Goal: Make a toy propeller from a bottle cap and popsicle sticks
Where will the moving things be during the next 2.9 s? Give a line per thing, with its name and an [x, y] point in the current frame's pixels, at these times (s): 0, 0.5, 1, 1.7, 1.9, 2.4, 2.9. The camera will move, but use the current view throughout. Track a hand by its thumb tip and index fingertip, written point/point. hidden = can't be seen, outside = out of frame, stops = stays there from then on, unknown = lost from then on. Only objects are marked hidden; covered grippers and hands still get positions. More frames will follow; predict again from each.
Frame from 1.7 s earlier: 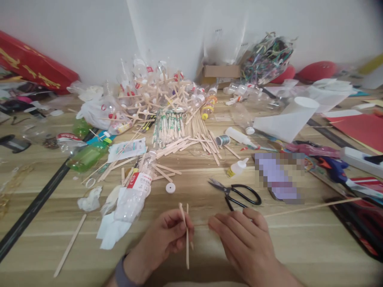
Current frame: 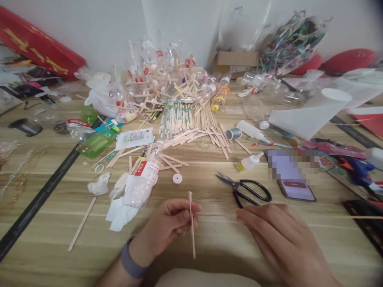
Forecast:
crossed popsicle stick propeller: [192, 219] [194, 222] [198, 208] [196, 215] [196, 215] [205, 219] [202, 209]
long thin bamboo skewer: [290, 216] [292, 230] [293, 229] [296, 236] [295, 234] [300, 237] [299, 240]
left hand: [193, 213]/[200, 212] [193, 215]/[201, 212] [190, 205]/[193, 192] [189, 211]/[198, 214] [188, 210]/[198, 212] [200, 214]/[206, 217] [200, 214]/[206, 210]
right hand: [251, 222]/[236, 216] [259, 226]/[243, 224] [262, 226]/[250, 221] [264, 234]/[245, 225] [263, 230]/[245, 226] [247, 228]/[230, 220] [231, 216]/[214, 215]

